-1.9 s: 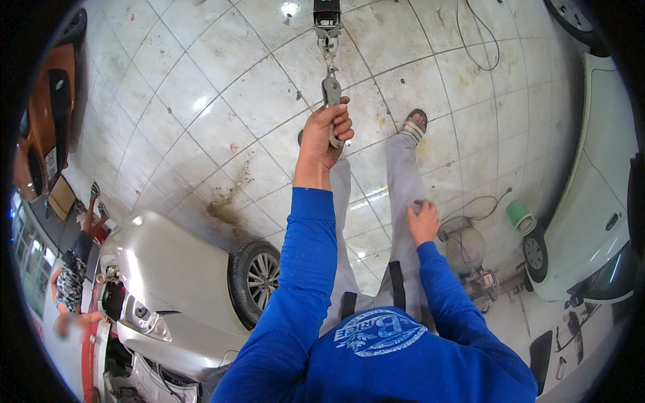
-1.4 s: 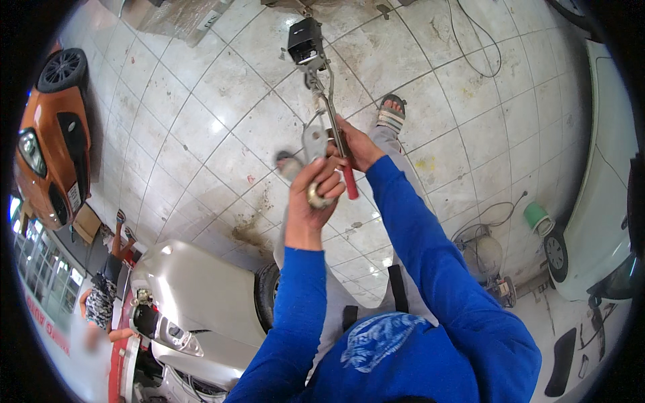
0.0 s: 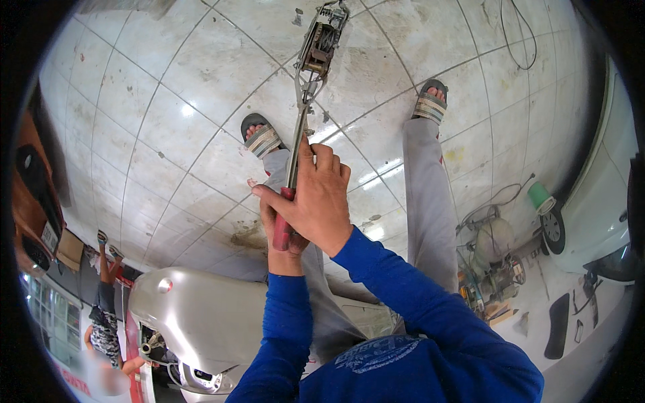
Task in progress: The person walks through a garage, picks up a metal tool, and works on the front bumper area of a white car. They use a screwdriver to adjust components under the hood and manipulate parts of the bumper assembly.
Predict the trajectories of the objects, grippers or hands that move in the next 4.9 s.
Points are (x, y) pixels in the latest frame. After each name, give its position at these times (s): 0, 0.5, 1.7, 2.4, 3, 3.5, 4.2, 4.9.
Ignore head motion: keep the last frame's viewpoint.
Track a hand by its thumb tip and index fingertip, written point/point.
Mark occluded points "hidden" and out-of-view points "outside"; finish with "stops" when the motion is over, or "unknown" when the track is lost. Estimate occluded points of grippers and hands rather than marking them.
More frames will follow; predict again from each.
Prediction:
metal cable puller with red handle and hook: (316, 58) (315, 61) (314, 54) (308, 46) (309, 49) (355, 50) (305, 88) hidden
left hand: (256, 191)/(292, 179) (260, 193)/(291, 192) (270, 204)/(302, 181) (265, 200)/(294, 181) (267, 202)/(296, 181) (318, 139)/(315, 135) (244, 305)/(243, 295) (186, 351)/(189, 342)
right hand: (260, 193)/(307, 139) (267, 190)/(303, 140) (365, 12)/(340, 27) outside outside (357, 1)/(359, 5) (490, 204)/(497, 200) (35, 217)/(46, 194)

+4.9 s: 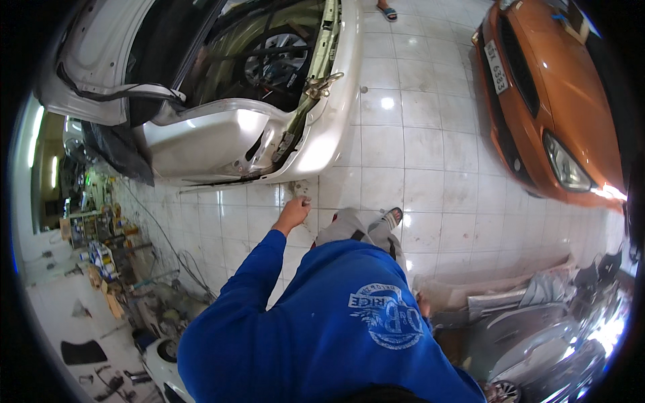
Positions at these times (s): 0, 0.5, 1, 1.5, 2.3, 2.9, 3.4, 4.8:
left hand: (309, 205)/(308, 199) (320, 100)/(318, 98) (297, 102)/(297, 104) (233, 101)/(230, 105) (199, 144)/(196, 147) (198, 156)/(197, 154) (195, 153)/(194, 151) (194, 148)/(192, 147)
right hand: (426, 291)/(420, 290) (465, 201)/(460, 203) (455, 187)/(455, 198) (383, 85)/(386, 86) (319, 58)/(317, 58) stops

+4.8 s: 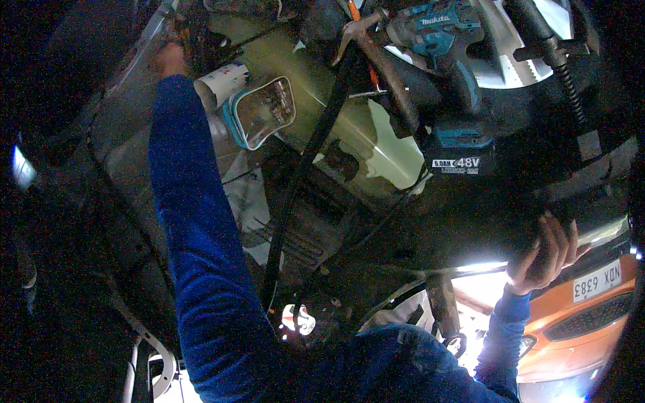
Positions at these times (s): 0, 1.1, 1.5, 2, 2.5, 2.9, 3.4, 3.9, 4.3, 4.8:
yellow-handled pliers: hidden (216, 62) (199, 61) (220, 73) outside outside (411, 325) (383, 308) (316, 312) (278, 300)
brown-handled screwdriver: hidden hidden hidden hidden hidden outside (406, 335) (384, 320) (379, 292) (373, 264)
left hand: (183, 45)/(180, 42) (214, 55)/(206, 42) (216, 51)/(208, 39) (230, 53)/(226, 47) outside (454, 402)/(455, 400) (398, 323)/(401, 321) (367, 309)/(380, 307) (312, 309)/(315, 306) (280, 299)/(281, 295)
right hand: (541, 238)/(544, 218) (538, 236)/(541, 219) (539, 230)/(540, 214) (533, 224)/(537, 210) (532, 287)/(555, 277) (423, 301)/(430, 294) (303, 266)/(301, 259) (324, 294)/(330, 290) (295, 274)/(301, 271) (270, 289)/(273, 287)

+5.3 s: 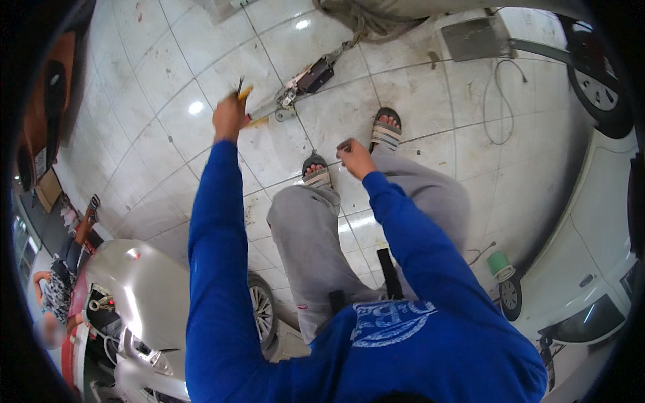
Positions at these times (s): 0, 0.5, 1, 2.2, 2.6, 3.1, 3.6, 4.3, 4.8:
metal cable puller with red handle and hook: (304, 84) (304, 84) (329, 97) (324, 99) (314, 98) (308, 92) (304, 79) (313, 83) (313, 83)
yellow-handled pliers: (245, 107) (264, 72) stops
brown-handled screwdriver: (238, 95) (249, 78) (249, 78) (299, 105) (288, 106) (284, 109) (293, 111) (302, 97) (300, 87)
left hand: (248, 94)/(239, 98) (280, 82)/(271, 67) (297, 122)/(289, 114) (294, 128)/(289, 125) (284, 128)/(279, 127) (271, 128)/(269, 122) (276, 120)/(268, 111) (289, 96)/(288, 88) (286, 85)/(288, 76)
right hand: (337, 152)/(339, 148) (341, 103)/(341, 99) (350, 92)/(359, 94) (334, 97)/(330, 84) (348, 74)/(327, 73) (337, 60)/(329, 58) (318, 50)/(329, 55) (335, 61)/(332, 56) (335, 61)/(332, 57)

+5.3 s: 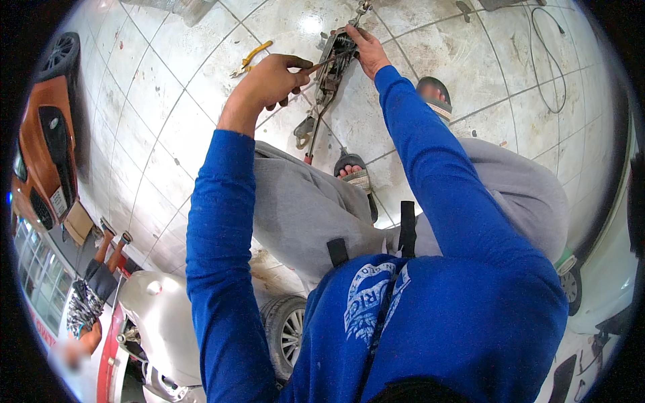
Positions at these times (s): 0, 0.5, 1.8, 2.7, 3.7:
metal cable puller with red handle and hook: (331, 73) (350, 83) (339, 74) (349, 78) (352, 78)
brown-handled screwdriver: (312, 69) (368, 98) (329, 76) (377, 88) (370, 96)
left hand: (306, 78)/(309, 68) (379, 111)/(379, 115) (327, 91)/(323, 78) (390, 102)/(389, 104) (374, 92)/(385, 96)

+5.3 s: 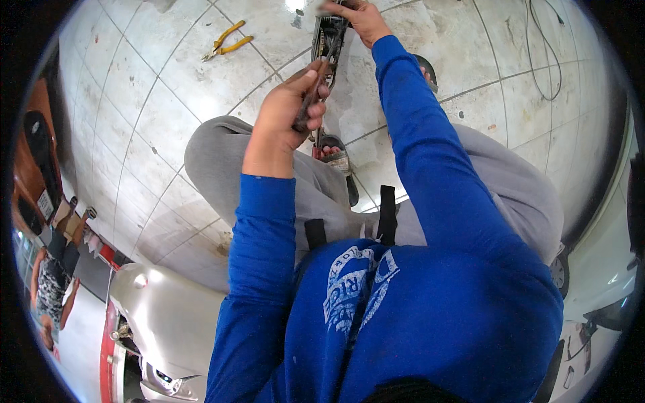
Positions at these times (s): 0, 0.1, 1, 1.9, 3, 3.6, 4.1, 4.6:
brown-handled screwdriver: (319, 79) (322, 80) (333, 59) (324, 68) (360, 76) (290, 43) (311, 56) (335, 70)
left hand: (310, 71)/(327, 65) (318, 76)/(330, 70) (321, 56)/(340, 52) (319, 67)/(328, 60) (362, 75)/(369, 76) (284, 53)/(285, 43) (305, 69)/(307, 58) (339, 85)/(328, 67)
right hand: (330, 6)/(328, 6) (328, 6)/(327, 5) outside (330, 1)/(330, 1) (330, 3)/(329, 2) (323, 3)/(324, 3) (320, 9)/(340, 12) (331, 8)/(333, 8)

